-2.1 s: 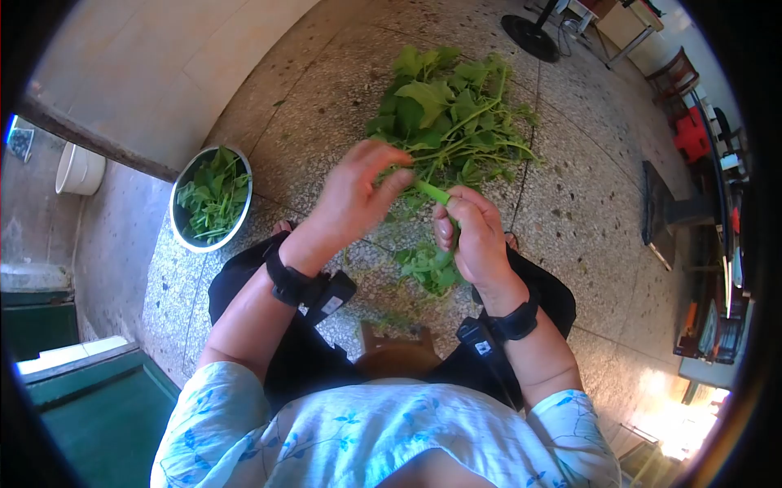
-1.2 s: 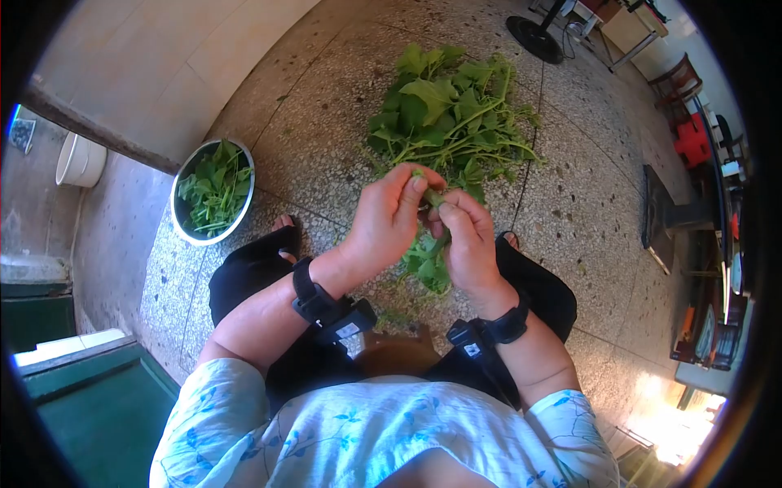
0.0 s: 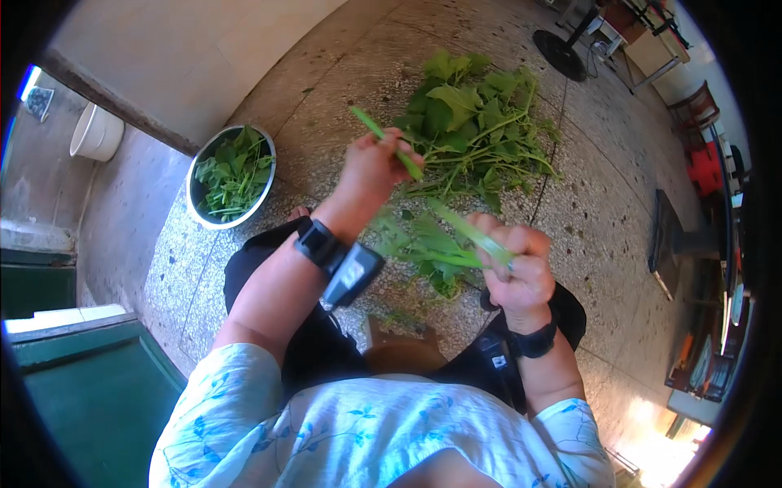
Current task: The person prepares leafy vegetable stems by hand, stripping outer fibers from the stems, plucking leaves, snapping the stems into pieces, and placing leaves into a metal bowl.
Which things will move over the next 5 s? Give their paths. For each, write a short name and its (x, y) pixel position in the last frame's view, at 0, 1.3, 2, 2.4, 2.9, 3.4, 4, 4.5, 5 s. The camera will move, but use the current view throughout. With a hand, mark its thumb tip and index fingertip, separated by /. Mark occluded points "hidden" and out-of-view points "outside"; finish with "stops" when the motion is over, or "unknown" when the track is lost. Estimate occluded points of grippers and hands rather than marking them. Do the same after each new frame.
leafy green vegetable shoot: (450, 256) (481, 263) (448, 261) (446, 258) (453, 254) (456, 248) (454, 248) stops
bare green stem segment: (387, 142) (423, 215) (443, 198) (441, 191) (434, 178) (457, 190) (432, 167) (456, 177) (418, 159)
left hand: (389, 132)/(400, 134) (401, 220)/(402, 208) (438, 203)/(445, 198) (432, 176)/(447, 179) (416, 159)/(430, 159) (448, 193)/(456, 186) (418, 148)/(427, 149) (459, 190)/(459, 174) (405, 132)/(411, 134)
right hand: (515, 265)/(510, 271) (463, 225)/(457, 232) (455, 207)/(450, 216) (456, 212)/(454, 221) (460, 209)/(457, 218) (463, 198)/(460, 202) (457, 201)/(456, 209) (461, 200)/(456, 203) (455, 212)/(451, 216)

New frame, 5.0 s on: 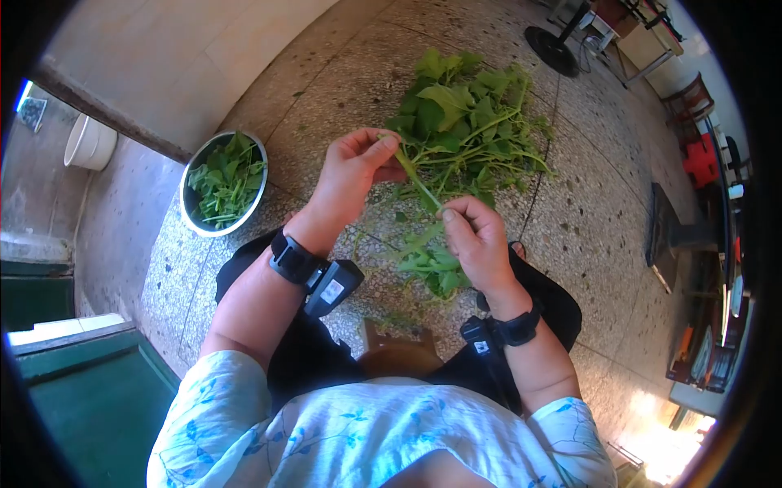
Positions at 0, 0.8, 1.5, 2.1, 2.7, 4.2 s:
leafy green vegetable shoot: (440, 256) (446, 250) (460, 251) (467, 250) (483, 258) (454, 264)
bare green stem segment: (406, 163) (433, 170) (442, 192) (441, 213) (426, 205) (445, 224)
left hand: (392, 137)/(399, 139) (367, 135)/(377, 134) (446, 201)/(442, 191) (442, 213)/(435, 208) (429, 191)/(430, 192) (443, 192)/(450, 200)
right hand: (446, 216)/(441, 220) (463, 202)/(460, 181) (458, 196)/(454, 192) (456, 203)/(458, 203) (468, 196)/(463, 193) (471, 197)/(473, 199)

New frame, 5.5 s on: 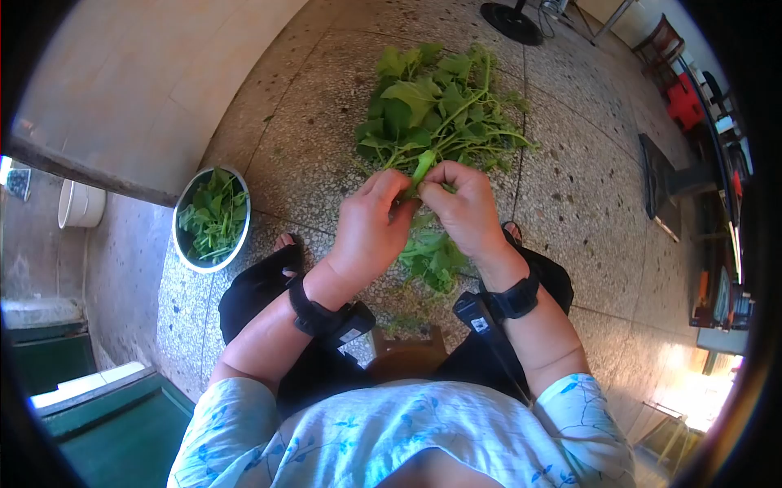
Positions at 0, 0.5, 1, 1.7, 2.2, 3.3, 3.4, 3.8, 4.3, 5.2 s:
leafy green vegetable shoot: (440, 246) (423, 258) (434, 253) (435, 233) (434, 238) (429, 246) (434, 245) (430, 247) (451, 211) (430, 237)
bare green stem segment: (412, 192) (411, 227) (385, 206) (391, 205) (404, 205) (392, 207) (386, 199) (385, 186) (392, 189) (337, 173)
left hand: (406, 202)/(406, 188) (413, 199)/(415, 195) (379, 182)/(381, 179) (396, 180)/(395, 177) (408, 196)/(402, 191) (378, 173)/(390, 176) (366, 167)/(379, 165) (377, 175)/(377, 138) (369, 177)/(377, 166) (326, 143)/(333, 139)
right hand: (424, 191)/(424, 192) (429, 187)/(427, 191) (463, 180)/(465, 182) (419, 182)/(414, 180) (419, 183)/(420, 186) (456, 173)/(458, 175) (448, 185)/(448, 185) (397, 208)/(398, 208) (416, 206)/(419, 198) (410, 201)/(414, 201)

